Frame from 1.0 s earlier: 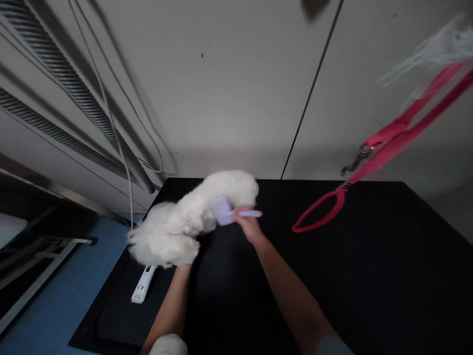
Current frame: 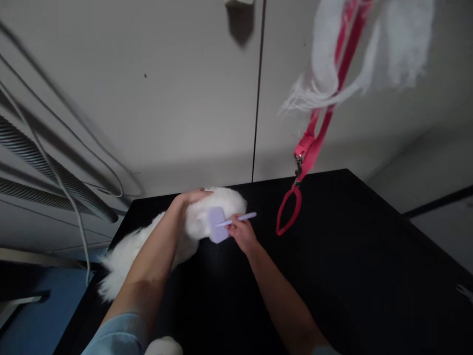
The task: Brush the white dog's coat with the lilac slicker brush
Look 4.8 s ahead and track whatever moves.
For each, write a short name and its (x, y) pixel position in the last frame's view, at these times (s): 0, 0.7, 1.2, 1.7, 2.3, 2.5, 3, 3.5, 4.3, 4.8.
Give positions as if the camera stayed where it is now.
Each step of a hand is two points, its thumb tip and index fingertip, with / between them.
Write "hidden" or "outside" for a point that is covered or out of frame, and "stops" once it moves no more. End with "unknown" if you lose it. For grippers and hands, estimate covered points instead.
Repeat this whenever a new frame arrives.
lilac slicker brush: (222, 224) (275, 271) (252, 279) (275, 274) (273, 269) (252, 305) (272, 307) (241, 353) (214, 288) (210, 239)
white dog: (178, 239) (204, 257) (205, 260) (209, 260) (211, 244) (211, 248) (216, 284) (204, 292) (195, 275) (196, 281)
right hand: (241, 216)/(245, 217) (283, 266)/(285, 267) (265, 273)/(265, 272) (265, 278)/(266, 276) (282, 264)/(282, 266) (273, 286)/(273, 282) (276, 303)/(275, 302) (262, 323)/(263, 315) (209, 264)/(213, 259) (206, 240)/(212, 239)

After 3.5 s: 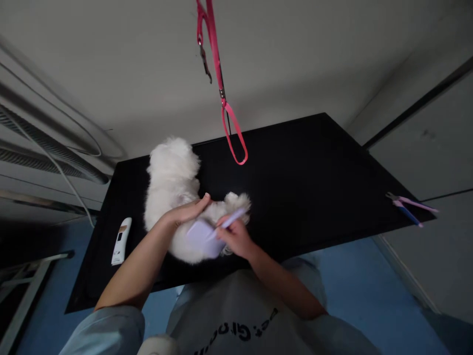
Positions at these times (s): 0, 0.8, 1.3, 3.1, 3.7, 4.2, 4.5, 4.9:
lilac slicker brush: (210, 235) (186, 199) (184, 171) (215, 207) (238, 228) (280, 224) (307, 224) (320, 238)
white dog: (181, 205) (176, 200) (175, 201) (176, 194) (181, 202) (189, 193) stops
left hand: (210, 192)/(216, 207) (200, 239)/(205, 230) (183, 242)/(187, 233) (176, 213)/(166, 202) (213, 244)/(216, 247) (236, 216)/(237, 213) (245, 215)/(248, 209) (252, 217)/(263, 216)
right hand: (225, 218)/(228, 216) (180, 183)/(185, 181) (179, 171)/(186, 173) (220, 197)/(224, 200) (248, 222)/(251, 223) (288, 224)/(290, 225) (306, 222)/(307, 224) (321, 240)/(323, 241)

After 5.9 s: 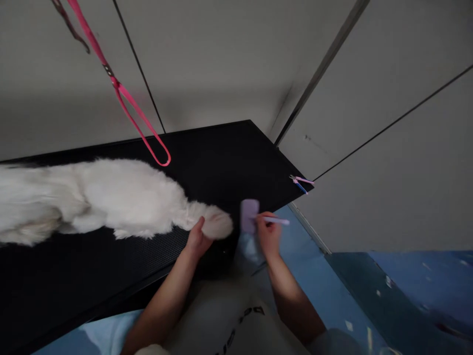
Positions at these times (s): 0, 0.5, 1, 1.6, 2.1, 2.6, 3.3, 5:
lilac slicker brush: (255, 217) (273, 223) (194, 224) (216, 223) (195, 222) (208, 214) (207, 223) (273, 208)
white dog: (100, 199) (95, 200) (71, 203) (74, 203) (75, 203) (83, 204) (91, 204) (115, 198)
left hand: (204, 215)/(216, 213) (209, 223)/(217, 224) (212, 249)/(212, 257) (189, 217)/(195, 215) (190, 212)/(199, 208) (189, 213)/(198, 207) (192, 212)/(201, 208) (209, 220)/(216, 217)
right hand: (253, 216)/(255, 218) (269, 223)/(271, 225) (211, 209)/(214, 209) (225, 217)/(227, 218) (219, 213)/(222, 215) (219, 208)/(221, 210) (229, 208)/(230, 209) (264, 210)/(267, 210)

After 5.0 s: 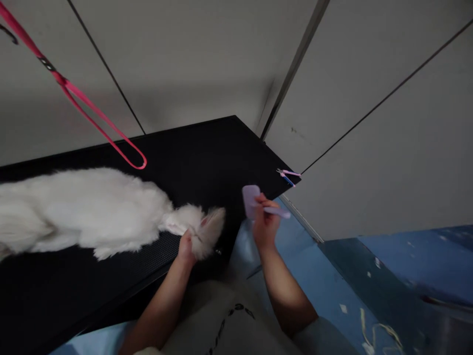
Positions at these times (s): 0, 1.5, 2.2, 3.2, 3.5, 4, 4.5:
lilac slicker brush: (256, 205) (178, 222) (177, 226) (210, 194) (204, 210) (244, 199) (207, 227)
white dog: (85, 211) (39, 221) hidden (50, 216) (54, 217) (71, 211) (74, 215)
left hand: (195, 224)/(203, 220) (198, 248)/(200, 244) unknown
right hand: (247, 208)/(251, 208) (192, 195)/(197, 198) (192, 210)/(197, 210) (204, 190)/(209, 191) (209, 196)/(213, 198) (240, 204)/(246, 204) (229, 211)/(232, 208)

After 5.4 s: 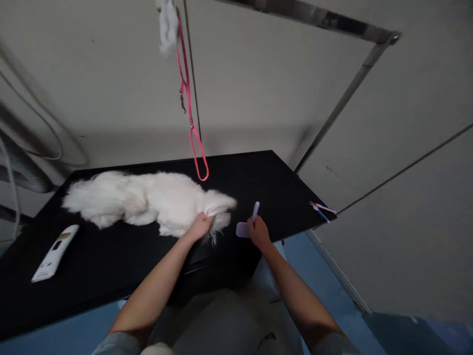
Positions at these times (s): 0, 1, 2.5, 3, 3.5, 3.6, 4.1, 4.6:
lilac slicker brush: (246, 226) (212, 210) (229, 199) (211, 224) (241, 194) (216, 213) (241, 193) (232, 201)
white dog: (148, 199) (158, 186) (159, 188) (152, 188) stops
left hand: (216, 215)/(217, 215) (183, 196)/(191, 192) (188, 200)/(197, 196) (191, 199)/(199, 198) (192, 200)/(199, 198) (193, 201)/(200, 200) (200, 207)/(205, 206) (202, 210)/(211, 210)
right hand: (250, 219)/(249, 223) (216, 212)/(218, 208) (229, 200)/(229, 199) (225, 208)/(226, 205) (235, 200)/(238, 199) (226, 205)/(229, 202) (236, 199)/(239, 198) (235, 201)/(236, 200)

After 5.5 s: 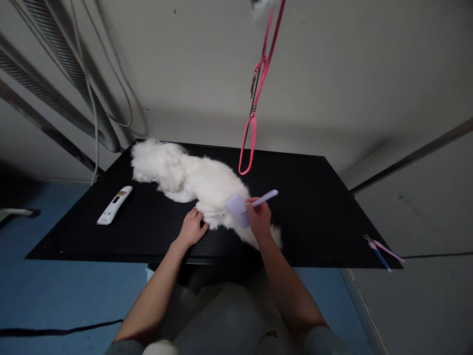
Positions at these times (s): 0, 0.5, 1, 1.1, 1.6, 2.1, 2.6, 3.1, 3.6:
lilac slicker brush: (243, 208) (222, 218) (225, 227) (245, 212) (245, 219) (235, 227) (255, 222) (235, 284) (234, 295)
white dog: (198, 182) (193, 180) (196, 181) (195, 183) (199, 186) (199, 186) (196, 179) (216, 176) (216, 176)
left hand: (208, 222)/(207, 217) (212, 228)/(211, 228) (218, 227)/(218, 227) (219, 228)/(220, 225) (215, 237)/(217, 225) (198, 221)/(204, 215) (224, 192)/(218, 195) (248, 314)/(258, 323) (119, 194)/(131, 195)
right hand: (241, 208)/(242, 206) (230, 214)/(233, 212) (232, 219)/(234, 216) (241, 217)/(243, 214) (247, 216)/(249, 214) (234, 221)/(237, 221) (264, 221)/(268, 225) (244, 304)/(240, 300) (247, 324)/(239, 306)

